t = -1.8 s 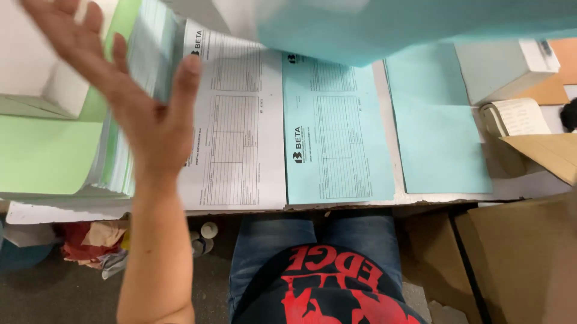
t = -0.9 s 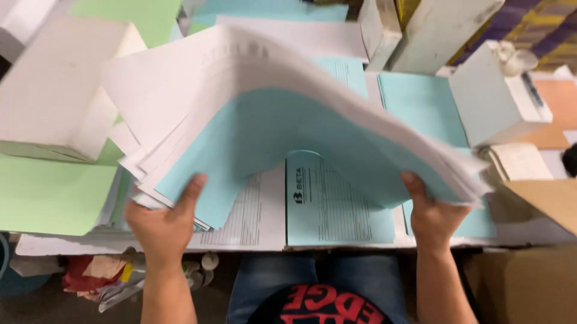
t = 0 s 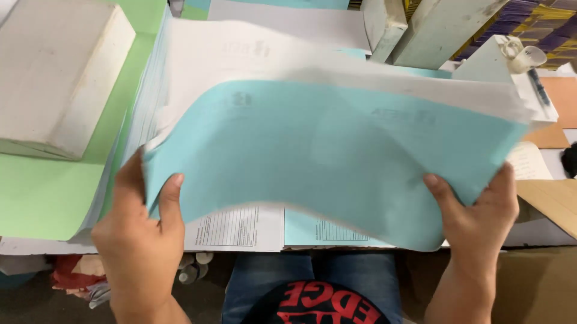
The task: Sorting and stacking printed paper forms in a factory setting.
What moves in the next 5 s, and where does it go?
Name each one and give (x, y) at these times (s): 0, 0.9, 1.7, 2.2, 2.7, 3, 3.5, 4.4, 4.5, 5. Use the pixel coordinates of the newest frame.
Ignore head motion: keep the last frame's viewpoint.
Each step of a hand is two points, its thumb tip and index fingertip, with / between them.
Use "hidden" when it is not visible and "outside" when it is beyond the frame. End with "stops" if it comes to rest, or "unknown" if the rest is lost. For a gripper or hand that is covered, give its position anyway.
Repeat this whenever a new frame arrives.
stack of blue and white sheets: (325, 148) (325, 132) (329, 134) (325, 129) (314, 179) (314, 170) (308, 136) (324, 152) (319, 147) (322, 160)
left hand: (180, 170)/(153, 144) (197, 162)/(105, 146) (204, 177)/(182, 161) (189, 174)/(179, 165) (202, 190)/(188, 159) (188, 170)/(179, 155) (155, 179)/(152, 166) (201, 186)/(189, 177) (187, 183)/(180, 190) (186, 191)/(167, 163)
right hand: (431, 169)/(472, 152) (422, 199)/(514, 178) (423, 177)/(456, 159) (430, 189)/(444, 176) (406, 192)/(431, 163) (417, 204)/(423, 188) (447, 208)/(459, 193) (432, 212)/(451, 194) (444, 203)/(456, 193) (444, 215)/(457, 201)

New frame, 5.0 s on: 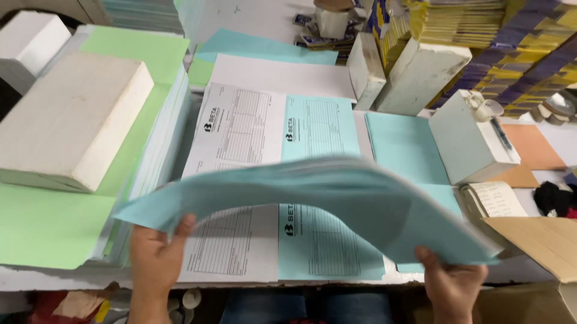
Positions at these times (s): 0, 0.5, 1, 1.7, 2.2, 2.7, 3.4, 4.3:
stack of blue and white sheets: (311, 187) (335, 193) (325, 170) (353, 129) (369, 131) (380, 151) (414, 179) (417, 188)
left hand: (190, 213)/(175, 190) (286, 94)/(304, 85) (306, 96)/(268, 62) (309, 57)/(298, 80) (315, 133)/(296, 106) (334, 148)/(323, 119) (395, 194)/(373, 172) (302, 279)/(297, 276)
right hand: (424, 239)/(435, 226) (393, 251)/(385, 260) (349, 140)/(351, 133) (420, 100)/(472, 59) (394, 145)/(434, 122) (410, 161)/(428, 155) (434, 204)/(452, 182) (323, 249)/(330, 247)

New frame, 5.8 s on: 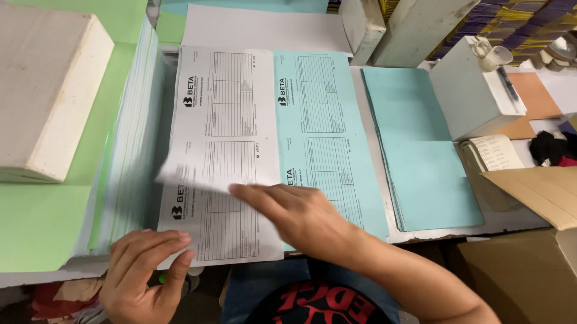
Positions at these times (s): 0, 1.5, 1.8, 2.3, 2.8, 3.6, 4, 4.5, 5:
white printed form: (225, 140) (301, 132) (298, 133) (300, 135) (297, 97) (221, 129) (236, 129) (304, 145) (303, 132)
blue printed form: (325, 137) (342, 193) (338, 202) (335, 201) (373, 136) (275, 133) (259, 163) hidden hidden
white printed form: (225, 225) (221, 148) (217, 151) (215, 149) (215, 149) (166, 147) (190, 146) (250, 154) (250, 147)
blue printed form: hidden (326, 234) (342, 240) (334, 243) (271, 184) (271, 184) (271, 184) (271, 184) (356, 223)
white printed form: hidden hidden hidden hidden hidden hidden (211, 213) (204, 154) (209, 152)
left hand: (189, 248)/(182, 241) (212, 257)/(213, 250) (212, 257)/(210, 250) (213, 257)/(208, 249) (209, 255)/(206, 248) (206, 251)/(204, 242) (230, 274)/(211, 236) (214, 257)/(213, 250) (218, 253)/(206, 249)
right hand: (265, 208)/(249, 203) (366, 207)/(379, 220) (360, 226)/(368, 213) (365, 215)/(363, 216) (417, 164)/(441, 114) (238, 242)/(235, 227) (283, 210)/(258, 195) (354, 248)/(356, 242) (353, 219)/(364, 215)

